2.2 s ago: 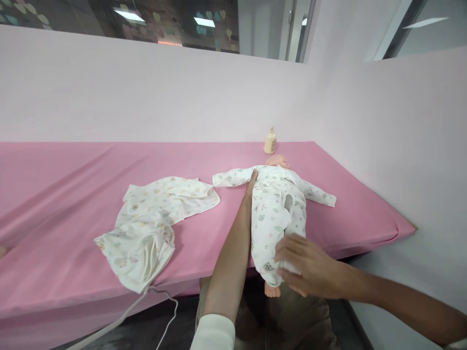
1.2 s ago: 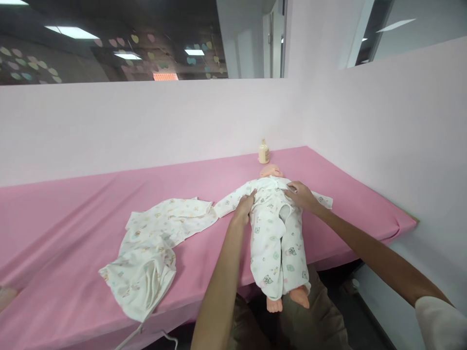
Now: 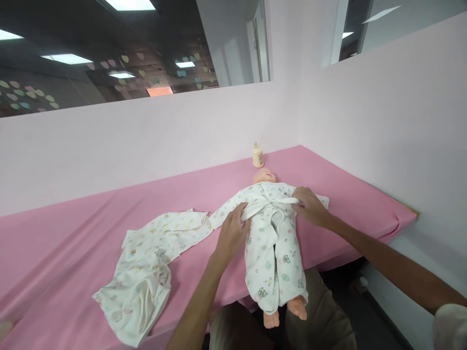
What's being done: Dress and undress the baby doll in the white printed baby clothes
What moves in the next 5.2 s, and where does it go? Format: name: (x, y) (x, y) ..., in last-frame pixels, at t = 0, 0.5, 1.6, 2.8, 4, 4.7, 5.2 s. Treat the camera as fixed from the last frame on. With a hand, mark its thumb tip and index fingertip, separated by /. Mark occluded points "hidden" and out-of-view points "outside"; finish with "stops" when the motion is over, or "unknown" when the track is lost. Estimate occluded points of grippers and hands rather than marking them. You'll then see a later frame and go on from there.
left hand: (247, 219)/(247, 204) (234, 223)/(240, 218) (256, 220)/(260, 218) (263, 215)/(264, 209) (261, 192)/(264, 197) (261, 183)/(259, 188) (258, 193)/(260, 194)
right hand: (293, 202)/(297, 206) (301, 204)/(301, 209) (286, 214)/(283, 218) (278, 213)/(278, 217) (267, 184)/(264, 185) (268, 181)/(272, 180) (267, 193)/(266, 193)

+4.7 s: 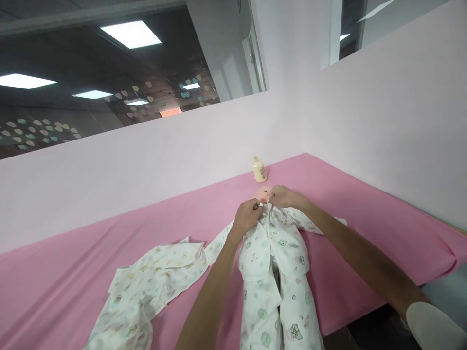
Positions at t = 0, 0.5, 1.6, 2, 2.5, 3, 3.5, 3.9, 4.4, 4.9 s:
left hand: (263, 207)/(261, 214) (259, 222)/(262, 222) (258, 215)/(262, 219) (260, 232)/(262, 232) (266, 242)/(263, 241) (261, 235)/(262, 238) (255, 235)/(261, 237) (202, 235)/(206, 239) (236, 225)/(236, 226) (220, 237)/(221, 240)
right hand: (272, 203)/(276, 203) (270, 221)/(269, 220) (274, 217)/(278, 216) (269, 235)/(279, 236) (283, 237)/(280, 240) (274, 231)/(282, 239) (274, 231)/(275, 240) (334, 210)/(339, 216) (250, 229)/(249, 218) (250, 228)/(242, 213)

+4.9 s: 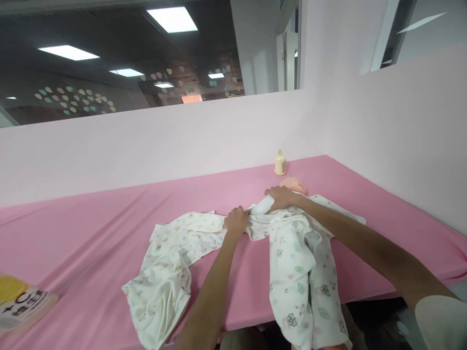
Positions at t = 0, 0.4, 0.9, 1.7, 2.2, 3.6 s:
white baby shirt with green print: (285, 212) (277, 213) (278, 218) (329, 212) (330, 215) (348, 223)
left hand: (244, 212)/(243, 216) (251, 211)/(250, 216) (264, 210)/(262, 213) (312, 202)/(310, 208) (312, 207)/(313, 204) (334, 214)/(334, 207)
right hand: (272, 209)/(265, 196) (273, 199)/(270, 193) (301, 196)/(294, 190) (351, 212)/(348, 215) (355, 217)/(356, 223) (352, 209)/(358, 216)

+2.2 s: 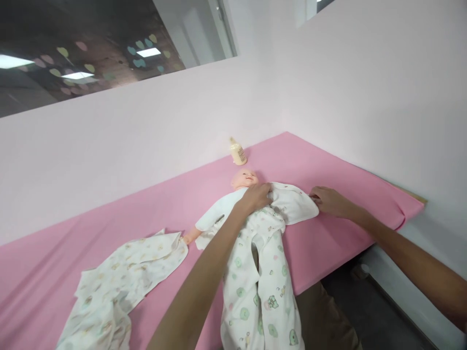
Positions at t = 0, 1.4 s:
white baby shirt with green print: (287, 203) (306, 206)
left hand: (268, 200)/(271, 196) (291, 201)/(291, 192)
right hand: (311, 199)/(313, 205) (308, 190)/(314, 196)

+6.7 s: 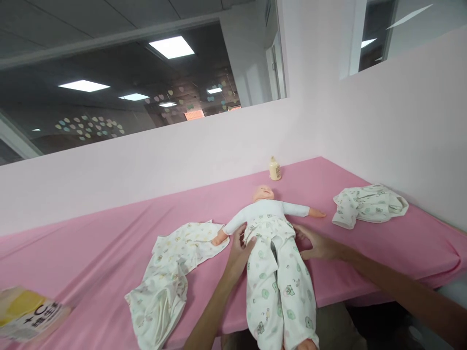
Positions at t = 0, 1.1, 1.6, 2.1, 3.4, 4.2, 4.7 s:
white baby pants with green print: (279, 279) (281, 296) (285, 304) (291, 319) outside outside outside
left hand: (254, 234)/(247, 224) (266, 307)/(252, 263) (264, 297)/(253, 302) (275, 342)/(261, 306) outside unknown

